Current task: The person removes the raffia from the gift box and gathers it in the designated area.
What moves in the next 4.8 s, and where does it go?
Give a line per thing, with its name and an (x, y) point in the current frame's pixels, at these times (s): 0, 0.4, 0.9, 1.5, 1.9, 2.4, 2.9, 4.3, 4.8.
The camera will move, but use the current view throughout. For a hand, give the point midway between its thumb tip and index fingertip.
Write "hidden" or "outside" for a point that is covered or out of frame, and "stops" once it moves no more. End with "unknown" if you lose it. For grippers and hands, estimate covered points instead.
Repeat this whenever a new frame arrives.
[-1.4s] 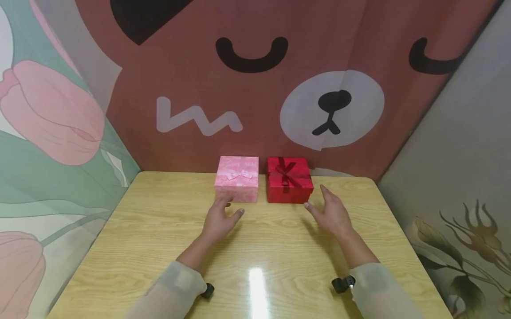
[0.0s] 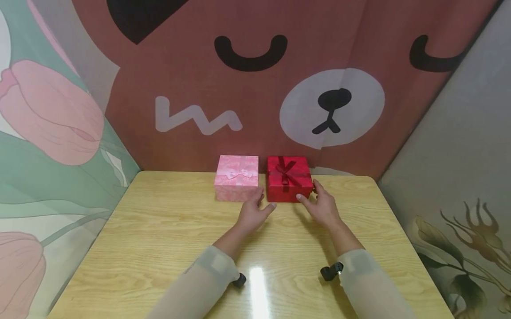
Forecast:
red gift box base: (288, 196) (288, 196) (289, 196) (289, 196) (289, 196) (289, 199) (288, 204) (287, 220) (285, 228)
red box lid with ribbon bow: (289, 173) (289, 173) (289, 173) (290, 173) (289, 173) (289, 176) (289, 180) (288, 195) (286, 202)
left hand: (271, 195) (274, 189) (277, 184) (275, 181) (275, 181) (274, 184) (273, 189) (270, 205) (269, 213)
right hand: (308, 188) (306, 186) (305, 184) (305, 183) (304, 183) (303, 187) (303, 192) (303, 208) (304, 217)

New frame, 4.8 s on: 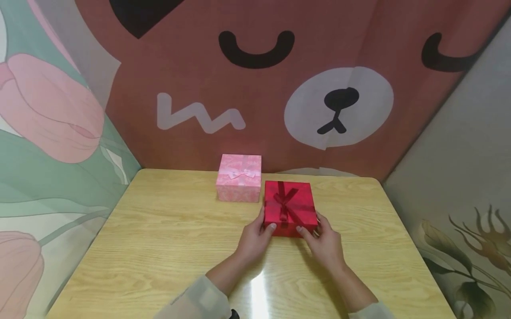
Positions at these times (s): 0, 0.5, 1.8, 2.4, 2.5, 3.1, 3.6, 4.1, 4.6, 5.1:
red gift box base: (288, 230) (286, 238) (263, 245) (259, 243) (259, 243) (262, 222) stops
red box lid with ribbon bow: (290, 204) (287, 211) (265, 217) (261, 215) (261, 214) (262, 211) (263, 208) (258, 202) (247, 199) (231, 200)
left hand: (272, 214) (268, 222) (244, 230) (241, 228) (241, 227) (242, 224) (242, 220) (235, 216) (225, 213) (209, 211)
right hand: (308, 219) (306, 227) (283, 234) (281, 231) (280, 231) (282, 229) (283, 225) (280, 219) (271, 216) (258, 219)

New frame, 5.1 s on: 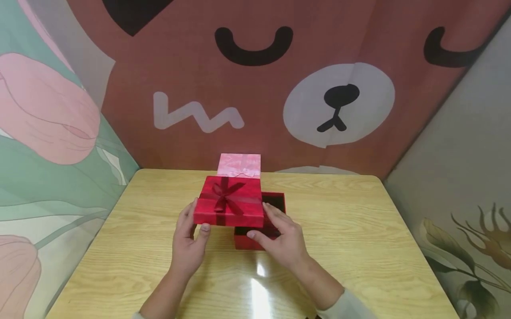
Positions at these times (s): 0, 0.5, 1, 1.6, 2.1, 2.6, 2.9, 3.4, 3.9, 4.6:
red box lid with ribbon bow: (230, 201) (215, 202) (205, 198) (195, 207) (191, 208) (188, 208) (184, 207) (182, 205) (184, 206) (188, 207)
left hand: (208, 212) (193, 211) (177, 212) (161, 216) (161, 223) (164, 223) (161, 222) (159, 219) (163, 215) (170, 215)
right hand: (258, 219) (245, 220) (235, 221) (222, 227) (215, 227) (213, 219) (208, 217) (203, 215) (204, 214) (208, 215)

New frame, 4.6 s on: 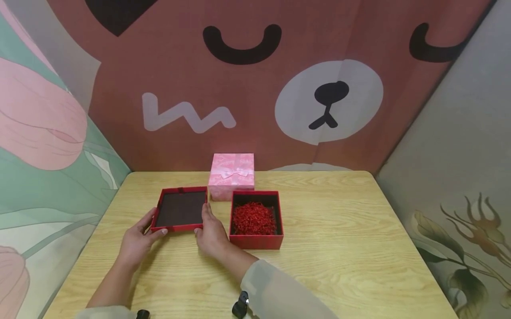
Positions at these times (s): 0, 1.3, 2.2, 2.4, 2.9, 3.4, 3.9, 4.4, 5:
left hand: (163, 217) (160, 218) (171, 210) (177, 211) (197, 213) (217, 217) (233, 220) (241, 219) (241, 219)
right hand: (202, 216) (201, 217) (198, 216) (201, 217) (221, 216) (244, 211) (252, 208) (251, 209) (247, 212)

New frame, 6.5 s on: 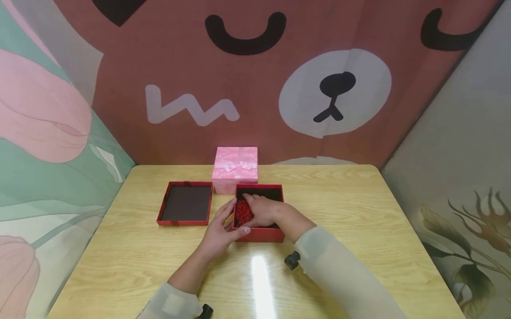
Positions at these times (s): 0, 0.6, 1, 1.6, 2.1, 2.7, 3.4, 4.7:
bunch of red raffia: (244, 212) (245, 215) (246, 217) (246, 216) (257, 213) (266, 204) (283, 202) (318, 196)
right hand: (243, 211) (240, 218) (241, 225) (243, 221) (245, 209) (253, 200) (275, 194) (315, 184)

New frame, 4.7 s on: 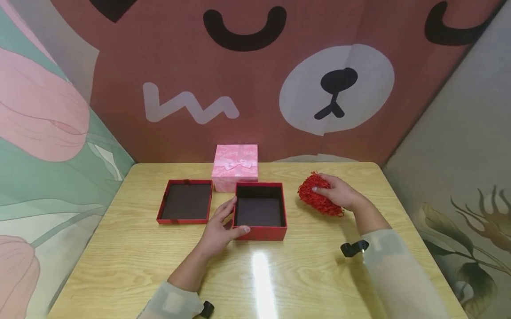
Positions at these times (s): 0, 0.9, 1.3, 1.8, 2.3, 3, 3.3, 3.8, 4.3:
bunch of red raffia: (319, 195) (334, 195) (336, 195) (336, 195) stops
right hand: (316, 182) (336, 182) (339, 183) (342, 181) (344, 180) (337, 179) (327, 184) (308, 194) (291, 207)

